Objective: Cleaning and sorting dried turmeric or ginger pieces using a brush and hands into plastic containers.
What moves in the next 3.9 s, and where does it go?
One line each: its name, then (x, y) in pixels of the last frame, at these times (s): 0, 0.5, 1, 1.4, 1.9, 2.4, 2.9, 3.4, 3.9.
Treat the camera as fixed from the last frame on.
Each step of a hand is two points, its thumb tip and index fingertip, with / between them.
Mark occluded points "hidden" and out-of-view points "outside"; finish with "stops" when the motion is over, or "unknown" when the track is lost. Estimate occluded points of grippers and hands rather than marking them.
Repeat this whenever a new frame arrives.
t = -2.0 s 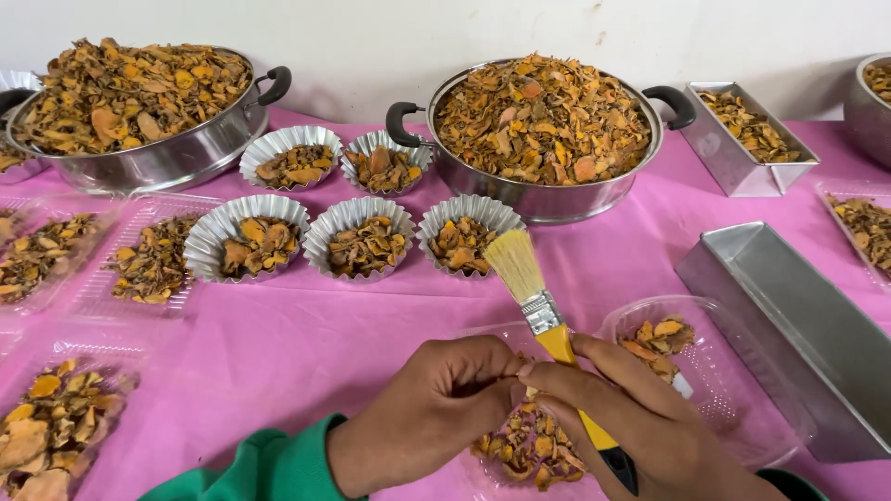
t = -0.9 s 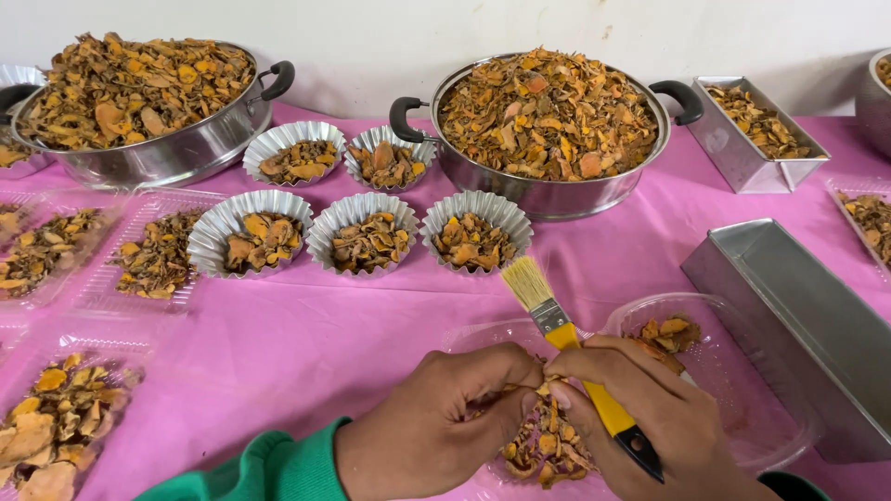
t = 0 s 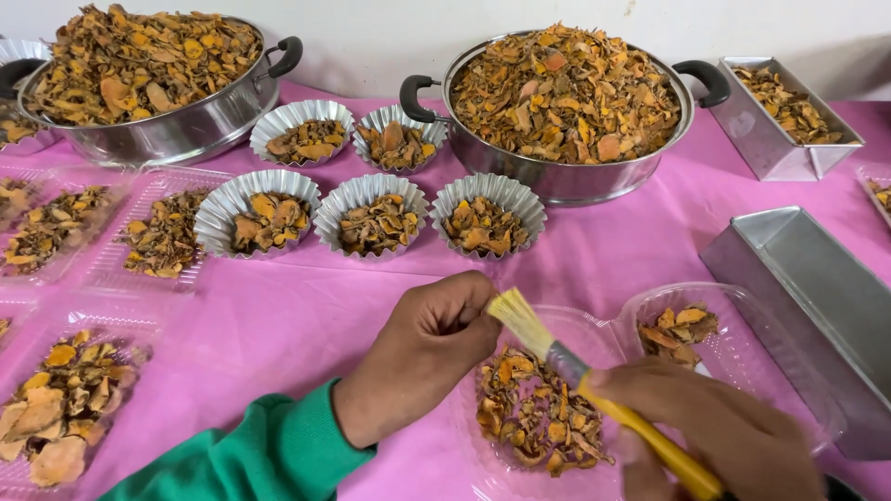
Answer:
yellow-handled paintbrush: (601, 397) (652, 338) (613, 355) (765, 260) hidden hidden hidden hidden hidden
clear hinged clamshell container: (638, 394) (638, 394) (638, 394) (643, 399) (628, 374) (618, 364) stops
small dried turmeric slice: (496, 303) (524, 323) (570, 375) (694, 271) hidden hidden hidden hidden hidden
left hand: (499, 320)/(477, 341) (512, 343)/(502, 361) (538, 374)/(545, 380) (476, 329)/(478, 276) (480, 303)/(487, 293) (485, 292)/(489, 261) (477, 292)/(486, 280) (477, 295)/(483, 285) (480, 299)/(486, 293)
right hand: (633, 428)/(612, 393) (655, 364)/(620, 350) (595, 386)/(591, 371) (714, 279)/(721, 265) unknown

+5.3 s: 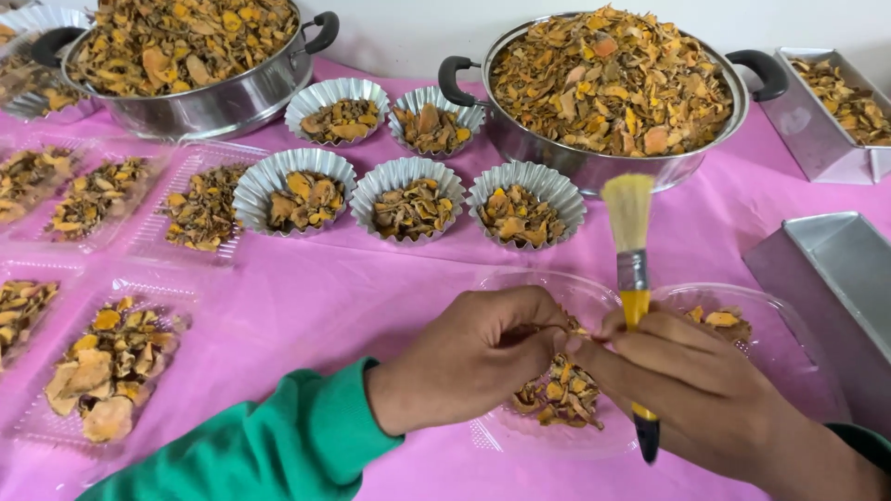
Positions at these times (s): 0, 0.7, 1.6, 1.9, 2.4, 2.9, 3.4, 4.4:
yellow-handled paintbrush: (635, 315) (601, 339) (667, 357) (664, 337) (644, 350) (649, 319) (737, 326) (688, 331)
small dried turmeric slice: (585, 335) (564, 345) (531, 276) (543, 295) (594, 342) (607, 317) (582, 288) (624, 322)
left hand: (565, 335)/(555, 358) (545, 370)/(575, 367) (527, 285)/(518, 303) (539, 310)/(533, 325) (578, 352)/(577, 364) (604, 328)/(622, 317) (567, 302)/(564, 310) (607, 323)/(611, 333)
right hand: (596, 370)/(582, 348) (609, 393)/(577, 360) (665, 376)/(650, 336) (649, 345)/(618, 336) (601, 349)/(605, 336) (649, 350)/(622, 323) (719, 337)/(683, 314) (652, 326)/(643, 319)

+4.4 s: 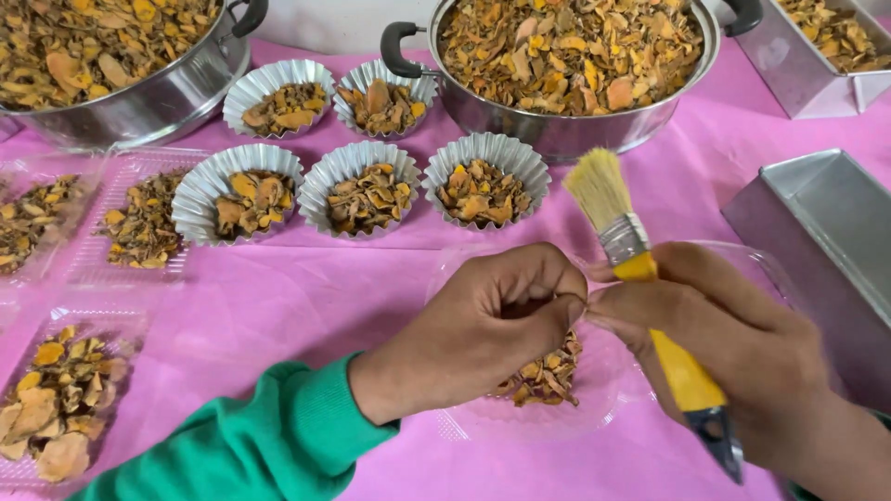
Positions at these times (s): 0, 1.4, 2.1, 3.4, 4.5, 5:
yellow-handled paintbrush: (654, 309) (645, 298) (634, 317) (693, 324) (665, 319) (684, 366)
small dried turmeric slice: hidden (582, 316) (580, 315) (535, 259) (578, 312) (527, 253)
left hand: (566, 310)/(569, 322) (571, 310)/(580, 328) (557, 347)/(546, 345) (525, 289)/(504, 297) (561, 320)/(551, 339) (523, 275)/(503, 298)
right hand: (617, 306)/(605, 300) (589, 321)/(586, 313) (590, 328)/(588, 320) (668, 335)/(628, 298) (613, 308)/(601, 294) (660, 358)/(632, 315)

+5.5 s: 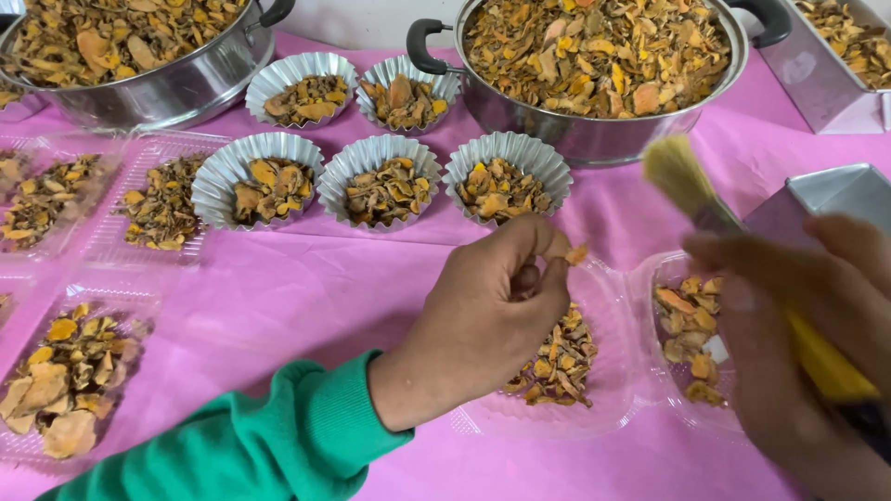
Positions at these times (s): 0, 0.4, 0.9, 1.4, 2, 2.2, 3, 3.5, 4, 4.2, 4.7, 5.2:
yellow-handled paintbrush: (766, 285) (756, 283) (793, 239) (681, 299) (665, 311) (661, 312) (657, 310) (639, 316) (646, 330) (652, 335) (673, 311) (652, 327)
small dried turmeric slice: hidden hidden hidden hidden hidden hidden (533, 307) (569, 310) (577, 311) (587, 321) (595, 291) (586, 300)
left hand: (558, 272)/(533, 287) (578, 305)/(582, 305) (461, 318)/(496, 323) (470, 321)/(487, 330) (443, 339)/(467, 355) (444, 336)/(472, 347) (549, 316)/(516, 325) (568, 327)/(567, 336) (554, 275)/(568, 276) (566, 299)/(589, 321) (585, 279)/(560, 312) (571, 292)/(544, 315)
right hand: (755, 300)/(709, 253) (688, 288)/(685, 270) (760, 235)/(735, 228) (659, 296)/(633, 291) (642, 308)/(614, 298) (637, 310)/(611, 298) (633, 312)/(609, 302) (597, 343)/(590, 311) (621, 354)/(602, 330) (633, 344)/(614, 328) (607, 341)/(619, 290) (611, 342)/(613, 326)

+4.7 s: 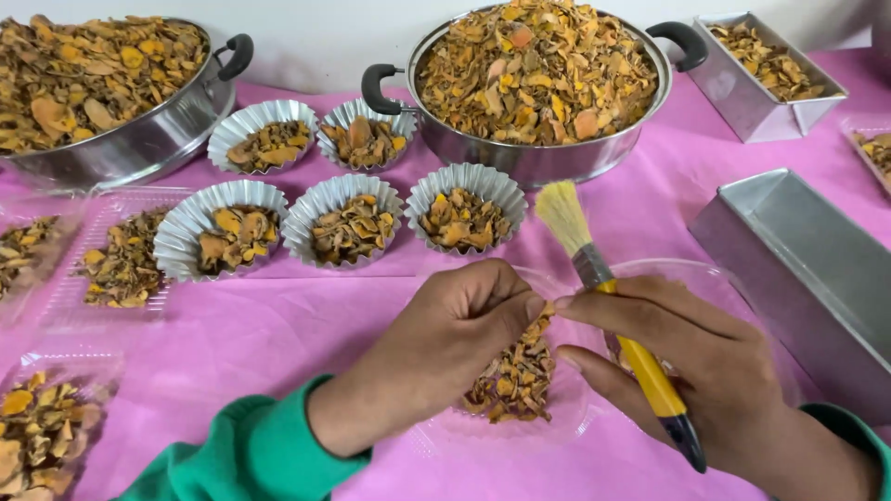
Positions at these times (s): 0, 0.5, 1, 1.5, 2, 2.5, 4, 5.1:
yellow-handled paintbrush: (620, 323) (603, 340) (641, 341) (640, 352) (639, 327) (627, 340) (668, 323) (608, 352)
small dried turmeric slice: (547, 310) (540, 320) (502, 265) (508, 272) (514, 290) (565, 330) (610, 296) hidden
left hand: (537, 300)/(516, 334) (526, 313)/(501, 339) (492, 261)/(462, 293) (499, 271)/(478, 301) (505, 297)/(483, 318) (541, 328)/(535, 346) (542, 353)/(546, 339) (536, 366)/(515, 375)
right hand: (564, 357)/(568, 308) (568, 358)/(567, 343) (617, 336)/(612, 280) (616, 335)/(592, 303) (610, 324)/(579, 304) (577, 345)/(570, 325) (613, 317)/(615, 316) (559, 380)/(556, 345)

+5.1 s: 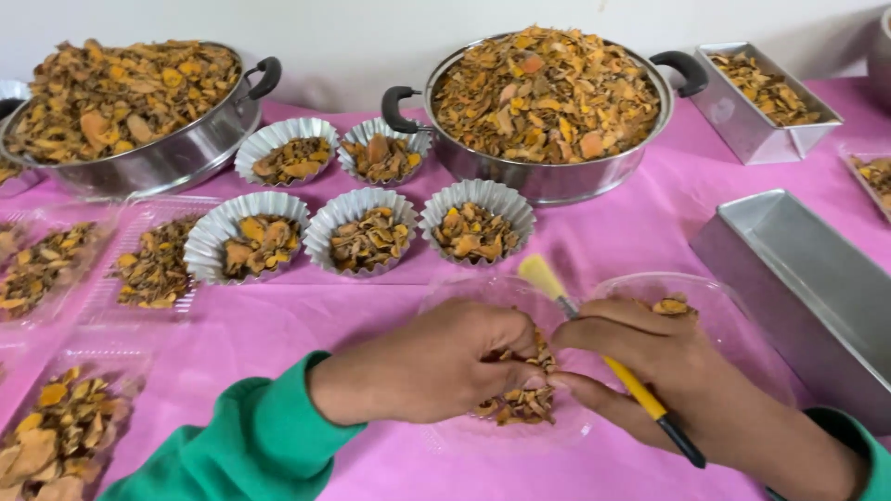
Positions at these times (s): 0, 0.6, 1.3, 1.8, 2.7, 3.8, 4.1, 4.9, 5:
yellow-handled paintbrush: (610, 359) (620, 361) (641, 359) (652, 383) (636, 361) (660, 383) (648, 370) (690, 314) (671, 333)
small dried turmeric slice: (543, 362) (559, 360) (513, 299) (521, 300) (564, 320) (529, 304) (546, 323) hidden hidden
left hand: (542, 372)/(521, 380) (543, 365)/(541, 373) (509, 320)/(488, 334) (513, 315)/(499, 332) (530, 323)/(536, 336) (513, 318)/(506, 327) (535, 335)/(523, 347) (482, 380)/(472, 390) (476, 381)/(474, 388)
right hand: (564, 385)/(561, 353) (571, 367)/(563, 360) (621, 358)/(617, 302) (634, 371)/(605, 330) (584, 352)/(583, 344) (629, 383)/(613, 337) (599, 344)/(571, 326) (623, 300)/(640, 313) (606, 314)/(618, 324)

